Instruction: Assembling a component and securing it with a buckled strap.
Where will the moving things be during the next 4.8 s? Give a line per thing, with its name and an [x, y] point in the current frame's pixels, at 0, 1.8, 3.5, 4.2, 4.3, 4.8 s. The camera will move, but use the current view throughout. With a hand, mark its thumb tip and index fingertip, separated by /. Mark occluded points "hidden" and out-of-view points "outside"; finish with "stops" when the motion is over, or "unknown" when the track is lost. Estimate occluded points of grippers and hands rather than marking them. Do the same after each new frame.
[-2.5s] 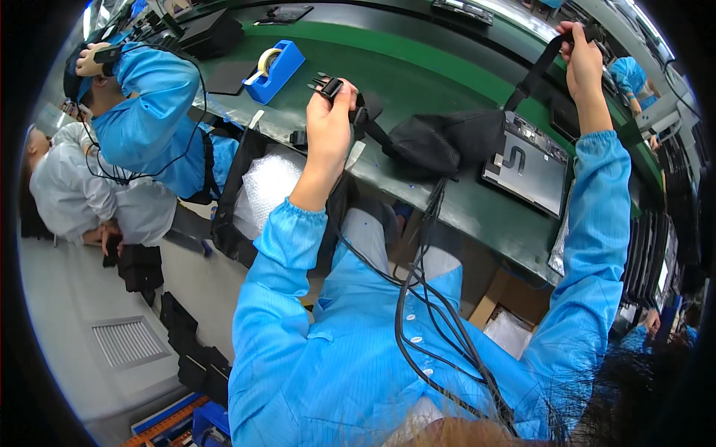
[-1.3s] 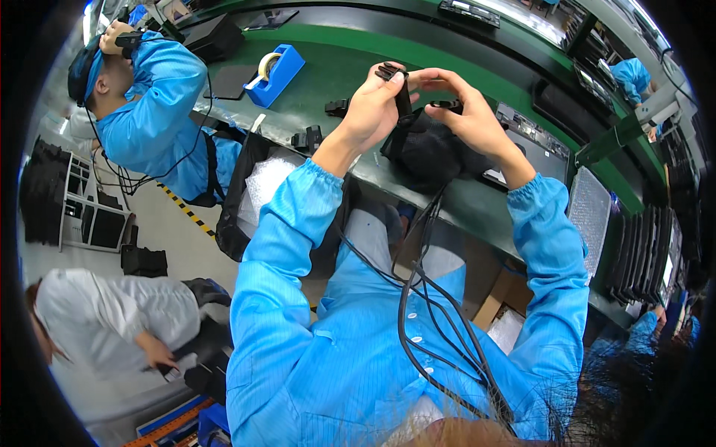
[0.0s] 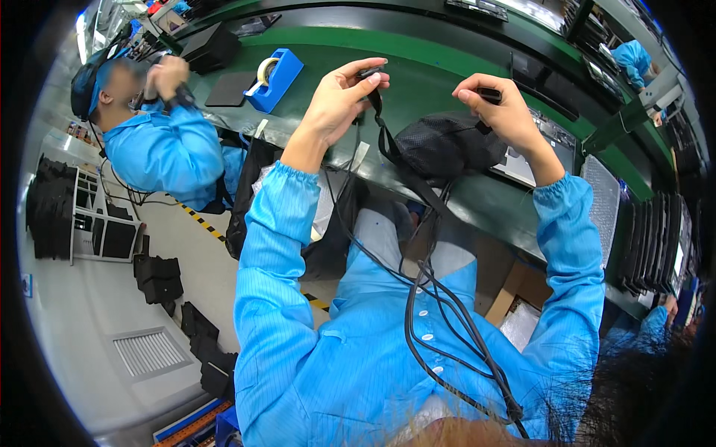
black waist pouch with buckled strap: [447, 145] [432, 164] [447, 153] [449, 147] [449, 144] [470, 144]
left hand: [382, 74]/[385, 61] [403, 103]/[409, 99] [387, 281]/[382, 269] [416, 339]/[424, 286] [407, 326]/[413, 285] [452, 170]/[454, 99]
right hand: [459, 98]/[456, 98] [419, 119]/[416, 113] [480, 121]/[471, 124] [486, 212]/[490, 186] [488, 216]/[492, 192] [496, 117]/[492, 101]

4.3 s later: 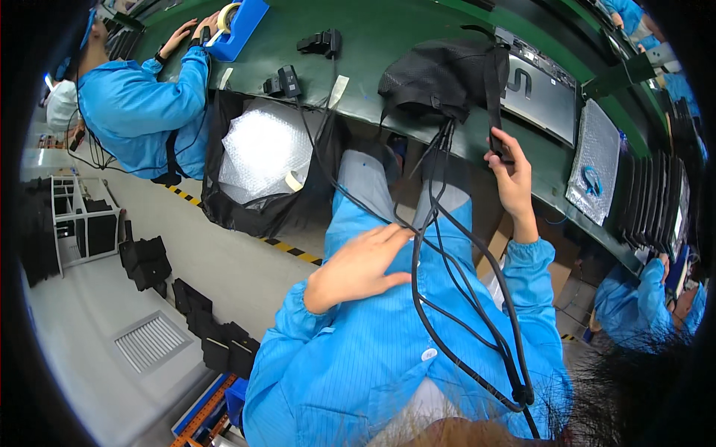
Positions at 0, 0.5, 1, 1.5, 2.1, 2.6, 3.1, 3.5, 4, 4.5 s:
black waist pouch with buckled strap: [439, 78] [464, 76] [451, 76] [437, 78] [437, 78] [437, 87] [437, 71] [444, 62] [504, 102] [537, 176]
small black wired device with strap: [283, 83] [283, 83] [283, 83] [283, 83] [283, 83] [283, 83] [283, 83] [283, 83] [270, 71] [312, 145]
bundle of black cables: [447, 255] [447, 255] [447, 255] [546, 218] [522, 191] [472, 223] [472, 223] [486, 212] [505, 265] [500, 277]
left hand: [409, 278]/[412, 231] [451, 100]/[452, 22] [424, 98]/[425, 51] [527, 279]/[544, 213] [530, 227]/[545, 222] [398, 154]/[410, 148] [420, 68]/[418, 59] [350, 136]/[357, 124] [324, 238]/[332, 241] [400, 171]/[404, 157]
right hand: [489, 153]/[492, 128] [503, 43]/[497, 27] [508, 117]/[509, 117] [397, 258]/[394, 250] [183, 1]/outside [444, 37]/[448, 32] [440, 103]/[436, 88] [528, 9]/[525, 31] [661, 68]/[646, 80] [684, 175]/[667, 195]

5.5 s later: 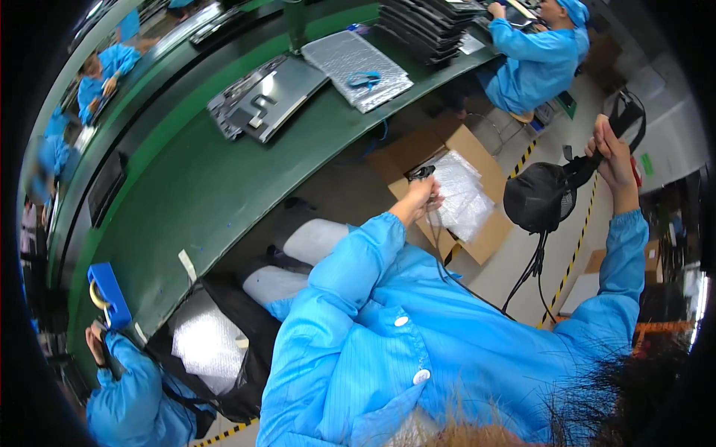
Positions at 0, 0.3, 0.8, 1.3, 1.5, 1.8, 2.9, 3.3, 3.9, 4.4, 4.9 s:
black waist pouch with buckled strap: [540, 197] [524, 205] [494, 276] hidden hidden hidden [415, 203] [347, 237] [353, 246] [371, 296] [375, 320]
small black wired device with strap: [421, 173] [440, 196] [429, 208] hidden hidden hidden hidden hidden hidden hidden hidden
small black wired device with strap: [369, 233] [411, 209] [419, 222] hidden hidden hidden hidden hidden hidden hidden hidden
left hand: [435, 178]/[439, 190] [423, 237]/[423, 229] [303, 364]/[311, 371] [314, 374]/[326, 381] [323, 386]/[337, 393] [331, 397]/[346, 404] [304, 397]/[330, 407] [292, 274]/[306, 282] [349, 269]/[341, 261] [385, 380]/[384, 371] [359, 385]/[370, 383]
right hand: [604, 119]/[599, 137] [569, 146]/[568, 165] [503, 286]/[514, 291] [470, 271]/[475, 279] [462, 263]/[467, 271] [465, 266]/[469, 274] [400, 213]/[408, 229] [340, 246]/[344, 249] [336, 258]/[337, 258] [339, 259]/[347, 259] [359, 280]/[362, 279]

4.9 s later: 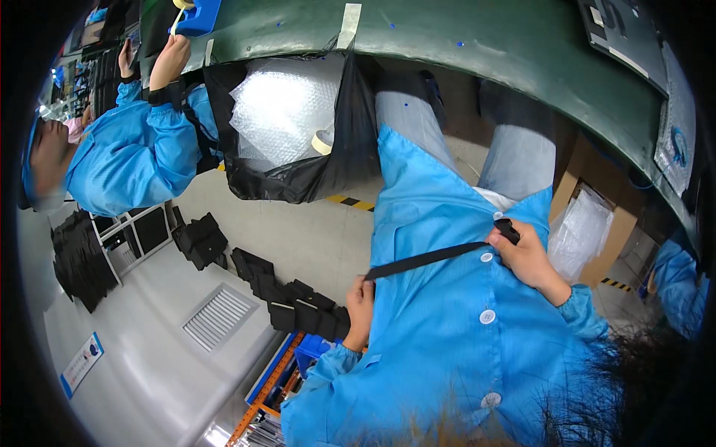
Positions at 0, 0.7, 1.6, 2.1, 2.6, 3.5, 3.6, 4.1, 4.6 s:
black waist pouch with buckled strap: [447, 253] [365, 261] [361, 259] [363, 258] [369, 250] [425, 245] [437, 249] [457, 248] [461, 256]
left hand: [371, 279]/[379, 285] [356, 255]/[368, 257] [380, 286]/[374, 272] [369, 262]/[370, 259] [359, 258]/[373, 248] [423, 236]/[424, 230] [427, 235]/[426, 234] [456, 254]/[451, 244] [454, 253]/[451, 241]
right hand: [491, 233]/[494, 236] [510, 216]/[506, 229] unknown

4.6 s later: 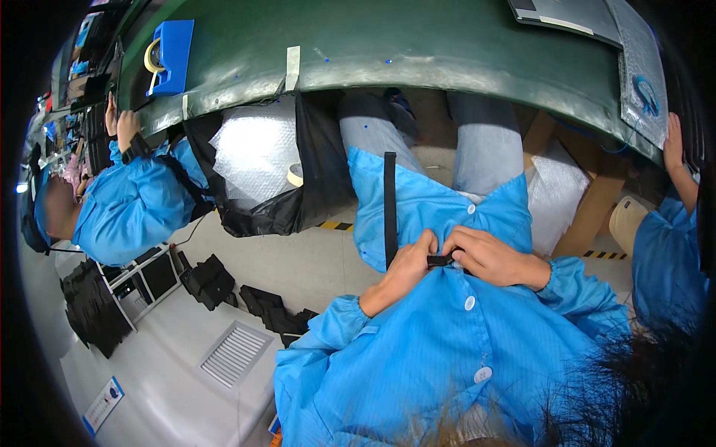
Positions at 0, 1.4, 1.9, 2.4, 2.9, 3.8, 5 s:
left hand: [436, 259]/[430, 248] [438, 258]/[427, 240] [438, 260]/[428, 241] [415, 275]/[413, 267] [383, 237]/[378, 238] [381, 211]/[374, 218] [414, 277]/[412, 263]
right hand: [451, 257]/[451, 251] [446, 262]/[451, 252] [437, 268]/[441, 254] [484, 261]/[481, 248] [531, 269]/[528, 270] [513, 235]/[516, 232] [487, 273]/[483, 262]

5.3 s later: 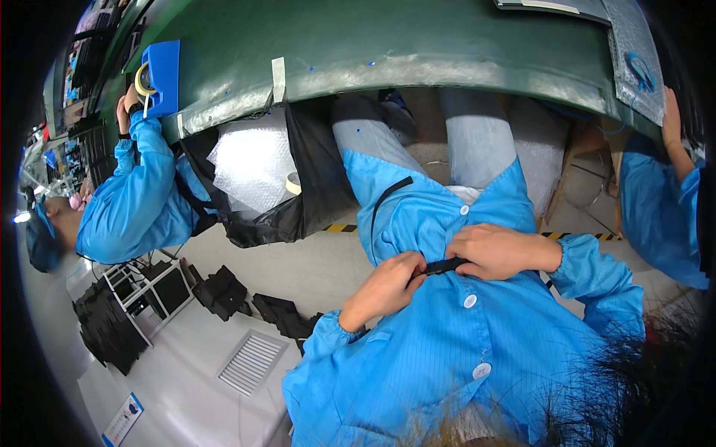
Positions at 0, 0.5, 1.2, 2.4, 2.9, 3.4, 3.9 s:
black waist pouch with buckled strap: [442, 266] [414, 273] [414, 288] [412, 286] [408, 289] [418, 274] [417, 281]
left hand: [423, 281]/[421, 271] [414, 283]/[412, 272] [402, 294]/[398, 298] [392, 283]/[397, 292] [392, 282]/[396, 290] [402, 283]/[406, 291] [385, 275]/[387, 294]
right hand: [461, 274]/[455, 260] [447, 280]/[444, 271] [431, 279]/[427, 273] [415, 277]/[417, 275] [410, 284]/[424, 283] [410, 256]/[429, 265] [419, 273]/[438, 268]

